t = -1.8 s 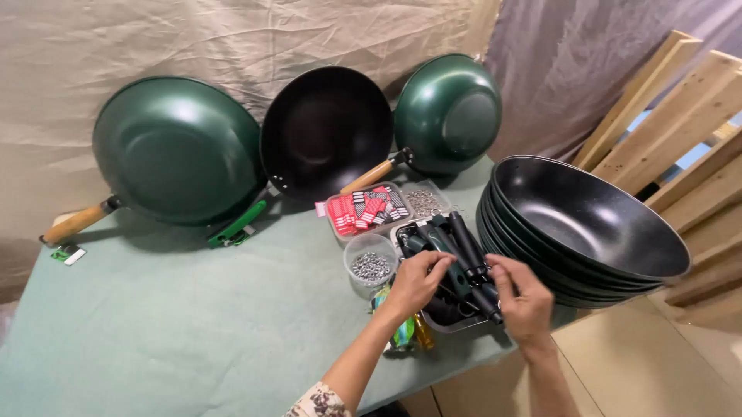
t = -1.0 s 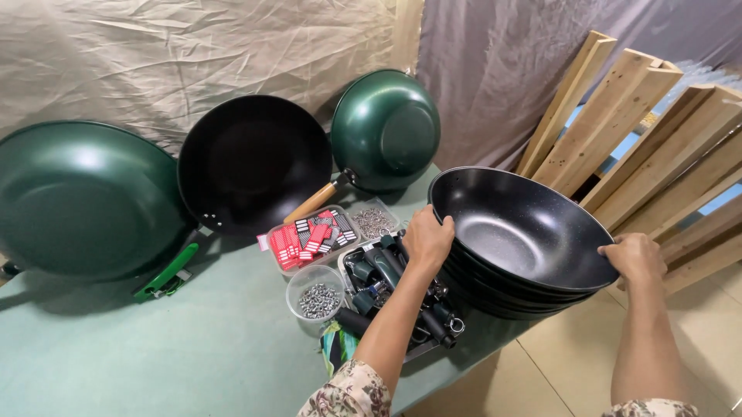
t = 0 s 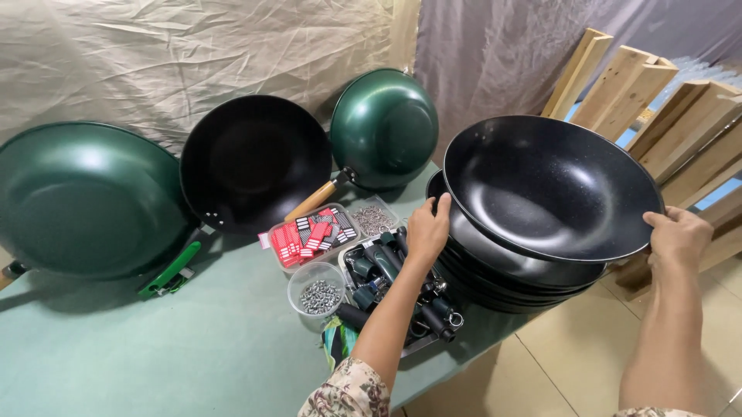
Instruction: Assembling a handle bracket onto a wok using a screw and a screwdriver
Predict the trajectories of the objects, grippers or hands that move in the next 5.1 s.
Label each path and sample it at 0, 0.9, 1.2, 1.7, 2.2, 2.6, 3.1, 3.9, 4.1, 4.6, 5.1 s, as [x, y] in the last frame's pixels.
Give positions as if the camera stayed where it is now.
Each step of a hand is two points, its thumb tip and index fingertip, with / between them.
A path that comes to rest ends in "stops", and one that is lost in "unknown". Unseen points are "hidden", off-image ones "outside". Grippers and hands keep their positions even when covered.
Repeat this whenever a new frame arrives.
green wok with black interior: [552, 189] [325, 212] [266, 263] [248, 284] [186, 315] outside [161, 414] [202, 410] [204, 408] [211, 408] [209, 383]
left hand: [446, 194]/[433, 198] [247, 257]/[249, 253] [212, 316]/[211, 310] [262, 342]/[240, 341] [226, 331]/[236, 328] outside/[17, 405] outside outside outside outside outside
right hand: [646, 214]/[651, 211] [429, 179]/[434, 170] [359, 215]/[361, 204] [284, 225]/[280, 209] [149, 330]/[104, 302] outside outside outside/[305, 398] [306, 406]/[312, 382] [308, 338]/[306, 326] [283, 407]/[309, 374]

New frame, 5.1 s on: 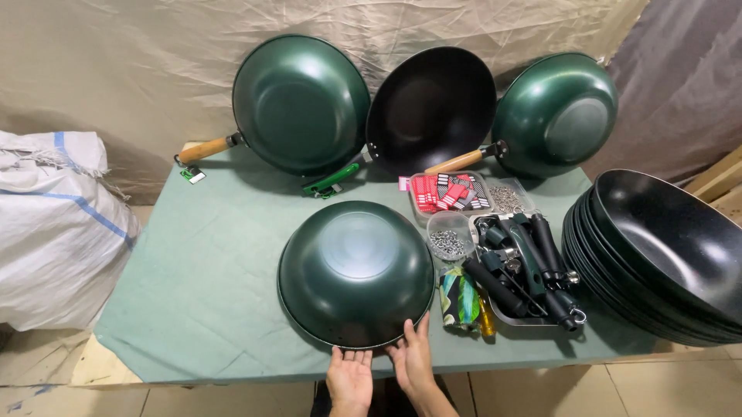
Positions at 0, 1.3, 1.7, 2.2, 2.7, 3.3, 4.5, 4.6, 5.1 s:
green wok with black interior: [356, 275] [357, 265] stops
green patterned folded cloth: [459, 300] [459, 300] [462, 288] [453, 293] [382, 334] [376, 343] [364, 346] stops
left hand: [334, 346]/[344, 333] [344, 330]/[354, 330] [346, 335]/[357, 334] [341, 329]/[346, 328] [344, 328]/[351, 327] [342, 327]/[351, 332] [337, 327]/[344, 344] [338, 326]/[343, 345] [375, 311]/[382, 312]
right hand: [407, 319]/[426, 304] [434, 289]/[434, 270] [443, 308]/[453, 289] [444, 316]/[449, 293] [372, 348]/[374, 330] [369, 354]/[366, 336] [414, 314]/[408, 306] [414, 314]/[407, 306] [418, 318]/[415, 304]

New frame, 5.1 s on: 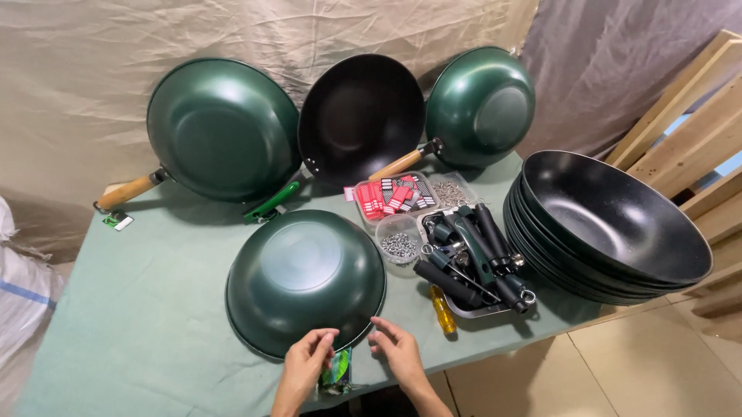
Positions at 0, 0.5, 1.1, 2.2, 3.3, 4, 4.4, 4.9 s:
metal handle bracket: hidden hidden hidden [464, 257] [415, 249] [308, 263] [305, 265] [299, 267]
left hand: [330, 335]/[339, 334] [446, 281]/[451, 274] [455, 267]/[456, 256] [454, 270]/[455, 261] [398, 253]/[396, 254] [285, 260]/[281, 271] [285, 262]/[275, 262] [355, 229]/[357, 224]
right hand: [376, 333]/[372, 318] [470, 275]/[468, 264] [461, 268]/[472, 254] [478, 252]/[475, 239] [439, 244]/[433, 232] [317, 269]/[322, 251] [318, 273]/[320, 253] [382, 240]/[379, 237]

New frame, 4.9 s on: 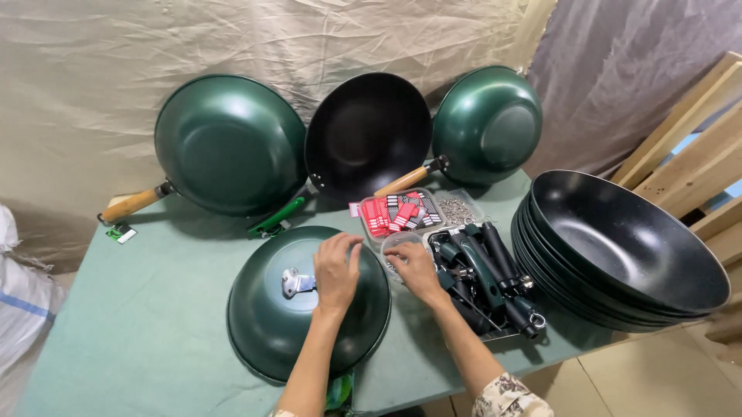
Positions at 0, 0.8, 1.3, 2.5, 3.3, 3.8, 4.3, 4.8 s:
small silver screw: hidden hidden hidden hidden [410, 240] [394, 238] hidden hidden
left hand: [359, 245]/[361, 241] [394, 253]/[392, 253] [394, 251]/[390, 252] [399, 249]/[400, 250] [405, 247]/[405, 247] [393, 243]/[394, 243] [349, 255]/[347, 251] [278, 374]/[285, 371]
right hand: [385, 256]/[382, 253] [406, 257]/[408, 257] [405, 256]/[406, 258] [407, 244]/[406, 244] [415, 240]/[414, 237] [398, 243]/[393, 236] [349, 245]/[344, 245] [311, 289]/[317, 269]

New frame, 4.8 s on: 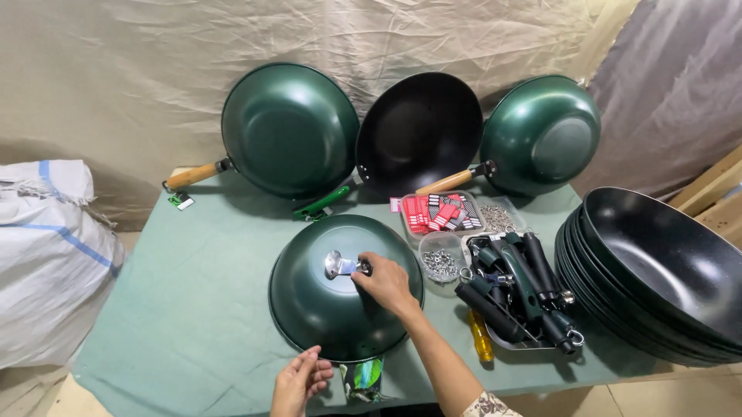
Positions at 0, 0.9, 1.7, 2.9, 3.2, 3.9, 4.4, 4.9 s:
green wok with black interior: [345, 288] [345, 288] [346, 272] stops
metal handle bracket: [345, 266] [384, 292] [384, 335] [367, 336] stops
left hand: [313, 351]/[318, 350] [328, 361]/[331, 362] [340, 330]/[340, 348] [361, 324]/[363, 336] stops
right hand: [354, 275]/[360, 257] [390, 305]/[395, 304] [384, 352]/[398, 352] [370, 344]/[382, 364] stops

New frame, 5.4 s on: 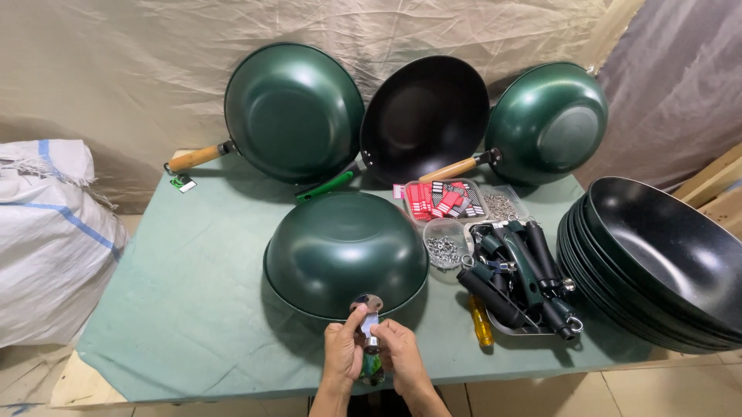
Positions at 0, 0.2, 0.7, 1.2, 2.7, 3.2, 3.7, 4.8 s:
right hand: [373, 323]/[385, 340] [372, 323]/[385, 340] [372, 324]/[385, 339] [378, 320]/[384, 338] [425, 316]/[418, 298] [461, 259]/[459, 240] [440, 232]/[445, 233] [412, 315]/[407, 312]

